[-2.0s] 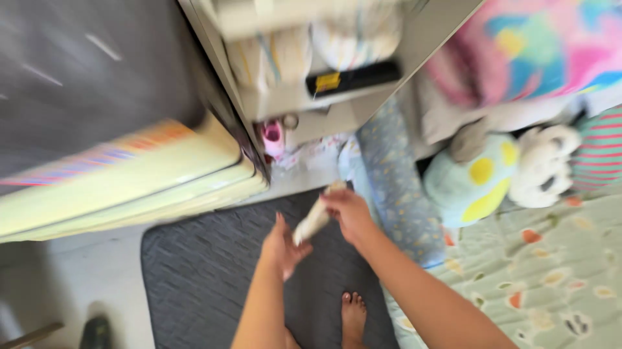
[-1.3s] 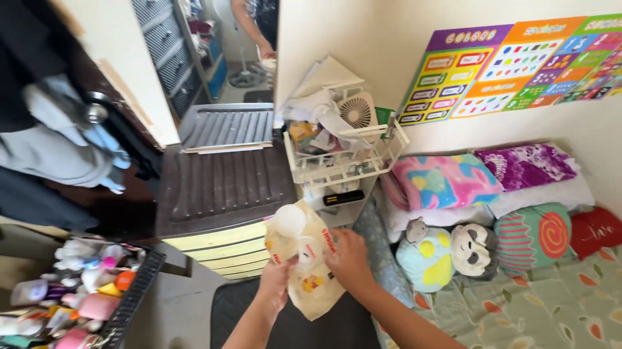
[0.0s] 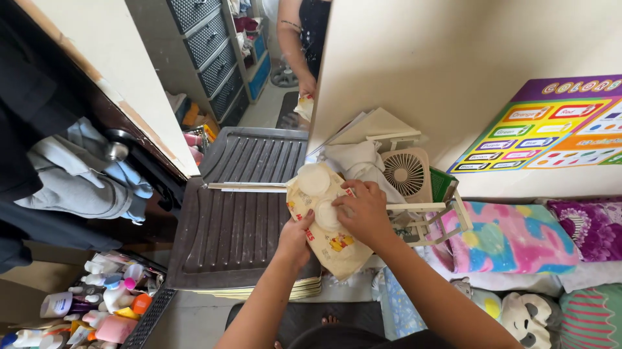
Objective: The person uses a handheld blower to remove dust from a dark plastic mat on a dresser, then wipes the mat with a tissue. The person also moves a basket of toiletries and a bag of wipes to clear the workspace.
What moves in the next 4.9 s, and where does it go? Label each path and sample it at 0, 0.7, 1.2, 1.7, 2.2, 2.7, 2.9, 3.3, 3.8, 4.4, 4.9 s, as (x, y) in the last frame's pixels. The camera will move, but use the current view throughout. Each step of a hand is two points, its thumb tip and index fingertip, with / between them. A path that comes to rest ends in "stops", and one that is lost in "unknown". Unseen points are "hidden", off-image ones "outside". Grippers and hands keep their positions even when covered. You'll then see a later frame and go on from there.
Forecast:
cream wet-wipes pack with white flip lid: (328, 223) (328, 218) (335, 217) (343, 211) (343, 215) (341, 214) (335, 210) (331, 210) (331, 215) (314, 268) (345, 338)
white wet wipe sheet: hidden hidden hidden (350, 192) (362, 165) (390, 187) hidden hidden hidden (355, 319) outside
left hand: (311, 213)/(315, 207) (308, 208)/(312, 202) (323, 206)/(302, 192) (348, 216)/(340, 184) (344, 227)/(339, 202) (335, 205)/(330, 193) (332, 191)/(316, 180) (319, 186)/(311, 185) (316, 184)/(308, 184) (266, 226)/(267, 220) (339, 335)/(336, 317)
right hand: (341, 213)/(336, 206) (339, 195)/(342, 196) (336, 205)/(344, 202) (358, 176)/(361, 176) (393, 138)/(394, 138) (397, 149)/(391, 148) (347, 217)/(338, 205) (338, 219)/(333, 208) (341, 214)/(336, 206) (379, 264)/(362, 258) (368, 333)/(351, 326)

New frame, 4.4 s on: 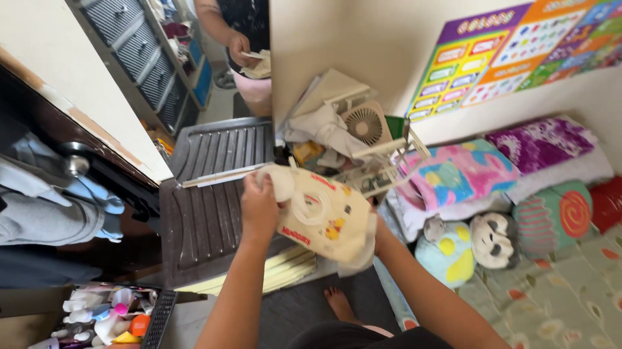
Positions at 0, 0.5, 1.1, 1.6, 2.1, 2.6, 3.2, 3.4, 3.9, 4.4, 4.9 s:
cream wet-wipes pack with white flip lid: (319, 213) (360, 269) (363, 236) (356, 217) hidden hidden hidden hidden hidden hidden hidden
white wet wipe sheet: (363, 252) (388, 314) (399, 249) (380, 227) (375, 225) (338, 226) (281, 244) (274, 224) (276, 210) (262, 187) (273, 204)
left hand: (269, 177)/(267, 174) (356, 265)/(348, 252) (359, 233)/(351, 226) (336, 213)/(331, 215) (356, 210)/(348, 208) (319, 216)/(319, 215) (255, 227)/(254, 229) (260, 219)/(253, 218) (255, 252)/(247, 244) (250, 256)/(245, 251) (243, 254)/(239, 250)
right hand: (371, 198)/(355, 200) (378, 259)/(362, 261) (374, 231)/(371, 226) (376, 198)/(367, 208) (369, 201)/(363, 202) (351, 207)/(348, 207) (293, 211)/(296, 207) (281, 227)/(279, 208) (263, 231)/(271, 199) (256, 205)/(255, 184) (259, 218)/(273, 187)

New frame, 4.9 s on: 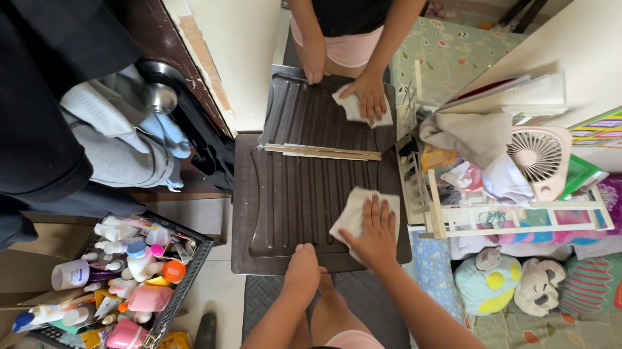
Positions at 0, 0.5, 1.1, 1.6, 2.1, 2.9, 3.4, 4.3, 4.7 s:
white wet wipe sheet: (364, 219) (328, 203) (385, 210) (339, 168) (300, 221) (288, 216) (286, 181) (277, 229) (271, 167)
left hand: (314, 265)/(311, 258) (323, 265)/(308, 255) (321, 260)/(305, 256) (304, 265)/(288, 249) (292, 263)/(267, 246) (281, 271)/(259, 251) (265, 253)/(250, 241) (261, 250)/(234, 243) (268, 267)/(235, 255)
right hand: (342, 229)/(371, 199) (318, 218)/(323, 193) (368, 212)/(385, 194) (314, 182)/(321, 159) (286, 237)/(281, 224) (279, 230)/(271, 214) (279, 170)/(277, 162) (255, 243)/(246, 224) (264, 170)/(263, 158)

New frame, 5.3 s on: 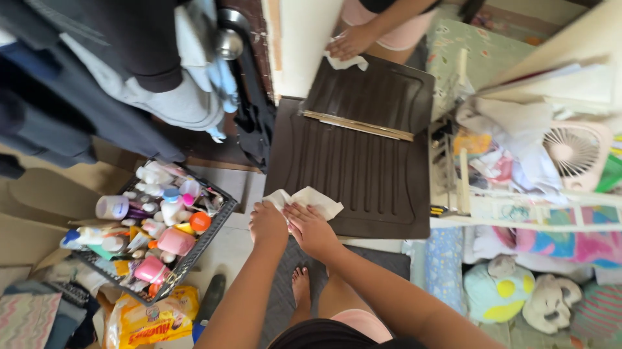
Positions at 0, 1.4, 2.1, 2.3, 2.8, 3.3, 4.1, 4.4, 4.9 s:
white wet wipe sheet: (306, 205) (297, 190) (356, 208) (382, 212) (396, 209) (425, 152) (409, 169) (369, 193) (337, 208)
left hand: (281, 219)/(264, 209) (258, 199)/(255, 211) (299, 182)/(297, 196) (325, 183)/(323, 198) (364, 190)/(354, 199) (391, 189)/(383, 191) (353, 178)/(356, 174) (316, 202)/(321, 198) (311, 196)/(312, 193)
right hand: (290, 226)/(285, 210) (275, 215)/(279, 194) (368, 213)/(364, 208) (402, 210)/(396, 203) (379, 238)/(393, 216) (398, 169)/(422, 156) (394, 196)/(407, 177) (364, 218)/(363, 196) (341, 222)/(326, 211)

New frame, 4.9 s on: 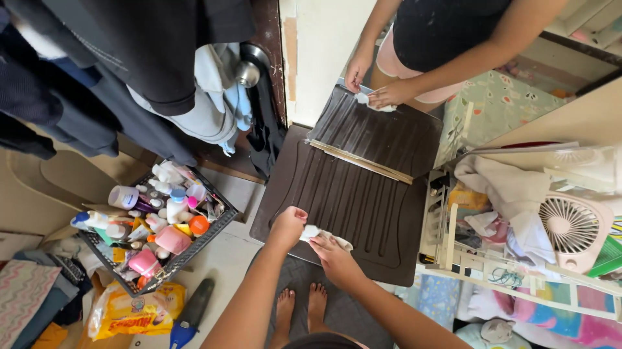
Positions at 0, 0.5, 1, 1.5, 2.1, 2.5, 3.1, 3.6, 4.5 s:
white wet wipe sheet: (324, 237) (333, 167) (316, 241) (357, 237) (366, 199) (332, 175) (290, 220) (286, 206) (331, 192)
left hand: (302, 220)/(304, 216) (283, 223)/(290, 219) (284, 223)/(287, 219) (286, 222)/(287, 220) (288, 218)/(287, 220) (286, 206)/(287, 209) (285, 198)/(285, 204) (280, 204)/(280, 209) (287, 219)/(289, 224)
right hand: (325, 252)/(312, 238) (320, 182)/(325, 161) (316, 256)/(305, 240) (364, 237)/(360, 230) (356, 202)/(360, 195) (329, 183)/(329, 182) (294, 222)/(292, 218) (289, 210)/(288, 212) (331, 201)/(333, 201)

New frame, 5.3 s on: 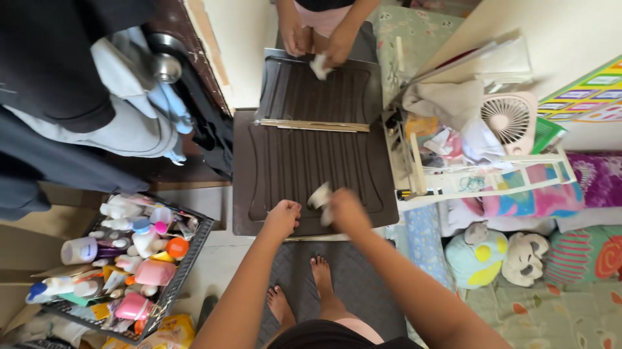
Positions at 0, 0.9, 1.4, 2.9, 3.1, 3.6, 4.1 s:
white wet wipe sheet: (322, 201) (307, 209) (243, 206) (394, 210) (397, 218) (386, 211) (376, 170)
left hand: (298, 205)/(298, 209) (260, 244)/(257, 244) (241, 235)/(228, 226) (383, 197)/(381, 197) (394, 202)/(395, 211) (373, 206)/(371, 205) (351, 194)/(351, 193)
right hand: (337, 207)/(332, 201) (303, 220)/(301, 216) (242, 226)/(244, 220) (411, 211)/(403, 206) (408, 209)/(405, 209) (375, 237)/(390, 212) (358, 188)/(382, 167)

